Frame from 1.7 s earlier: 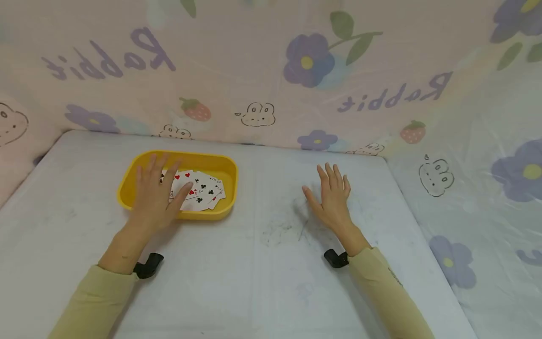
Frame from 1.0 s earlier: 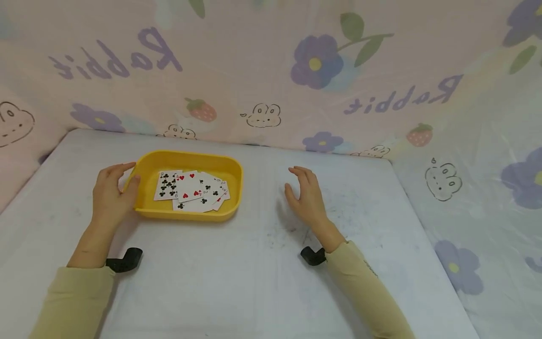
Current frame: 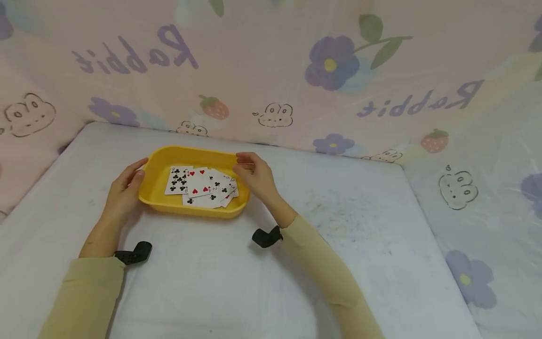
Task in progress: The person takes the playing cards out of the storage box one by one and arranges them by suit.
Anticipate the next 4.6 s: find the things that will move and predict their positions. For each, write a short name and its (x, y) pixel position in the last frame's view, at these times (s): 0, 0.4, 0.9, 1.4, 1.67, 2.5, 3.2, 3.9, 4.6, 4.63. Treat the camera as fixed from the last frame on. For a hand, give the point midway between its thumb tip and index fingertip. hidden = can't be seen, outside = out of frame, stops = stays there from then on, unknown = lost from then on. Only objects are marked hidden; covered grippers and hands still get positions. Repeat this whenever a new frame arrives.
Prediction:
two of clubs card: (201, 200) (201, 200) (201, 200) (198, 198) (199, 194) (205, 175) (226, 159) (266, 160) (276, 172) (276, 173)
right hand: (236, 161) (215, 166) (207, 182) (202, 191) (203, 187) (208, 167) (235, 150) (275, 153) (284, 165) (283, 165)

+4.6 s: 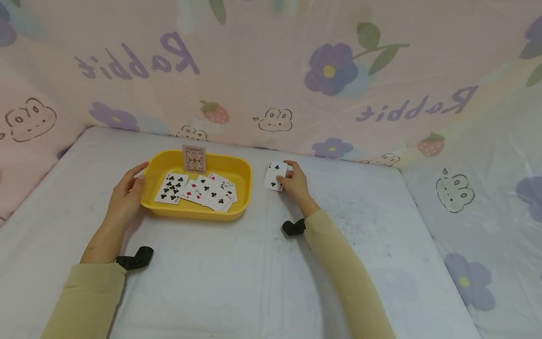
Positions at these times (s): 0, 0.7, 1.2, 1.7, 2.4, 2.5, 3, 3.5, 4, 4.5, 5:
three of clubs card: (213, 194) (213, 194) (213, 194) (213, 194) (212, 189) (212, 189) (216, 188) (216, 179) (225, 169) (248, 169) (268, 183)
right hand: (283, 168) (273, 162) (237, 153) (206, 177) (207, 193) (207, 194) (214, 185) (217, 168) (227, 158) (250, 159) (271, 174)

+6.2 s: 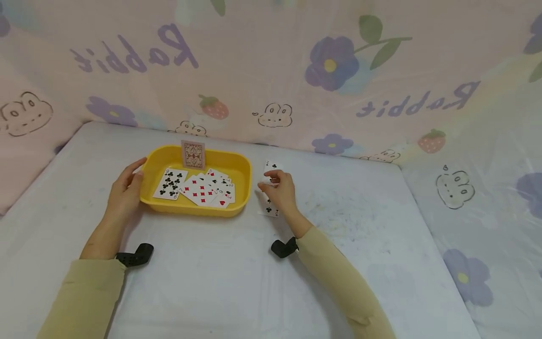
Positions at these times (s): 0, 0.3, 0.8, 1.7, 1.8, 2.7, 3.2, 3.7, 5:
nine of clubs card: (170, 184) (170, 184) (170, 184) (170, 184) (169, 185) (170, 178) (172, 170) (200, 176) (264, 223)
right hand: (264, 180) (254, 165) (213, 159) (174, 174) (174, 176) (177, 168) (180, 162) (208, 168) (271, 215)

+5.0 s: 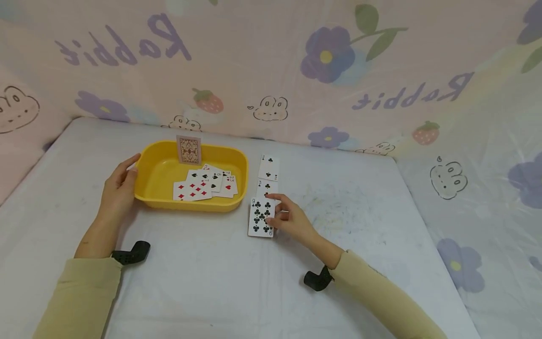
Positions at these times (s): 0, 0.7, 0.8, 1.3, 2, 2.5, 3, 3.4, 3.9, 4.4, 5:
nine of clubs card: (262, 218) (263, 230) (263, 230) (259, 238) stops
four of hearts card: (189, 150) (189, 150) (189, 150) (189, 150) (189, 150) (189, 150) (189, 150) (188, 159) (177, 169) (192, 169) (243, 154)
right hand: (268, 210) (269, 225) (269, 225) (259, 197) (223, 153) (202, 143) (196, 144) (189, 152) (187, 171) (205, 163) (256, 151)

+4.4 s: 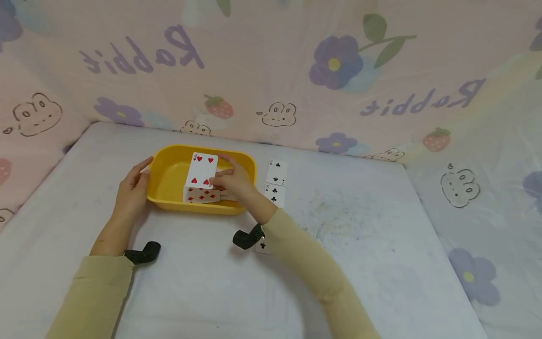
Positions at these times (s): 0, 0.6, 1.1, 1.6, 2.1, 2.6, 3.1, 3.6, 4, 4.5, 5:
four of hearts card: (202, 171) (251, 158) (285, 162) (298, 172) (300, 176) stops
three of hearts card: (234, 189) (234, 189) (234, 189) (234, 189) (234, 189) (234, 189) (234, 189) (234, 189) (234, 189) (226, 189) (221, 184)
right hand: (214, 167) (263, 155) (298, 160) (310, 167) (307, 172) (302, 172) (270, 156) (231, 163) (225, 174) (217, 187) (215, 188)

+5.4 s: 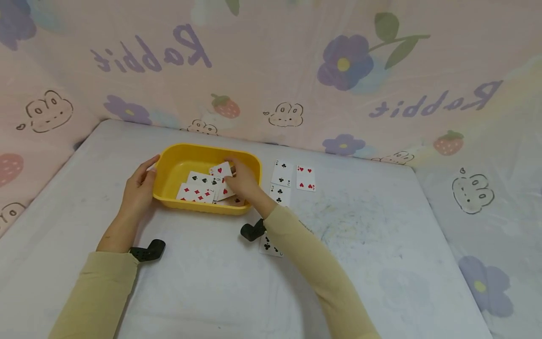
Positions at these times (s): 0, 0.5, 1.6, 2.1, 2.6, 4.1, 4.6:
three of hearts card: (224, 181) (233, 160) (290, 181) (305, 203) (307, 206) stops
right hand: (226, 168) (243, 150) (298, 173) (312, 195) (314, 199) (226, 166) (223, 174)

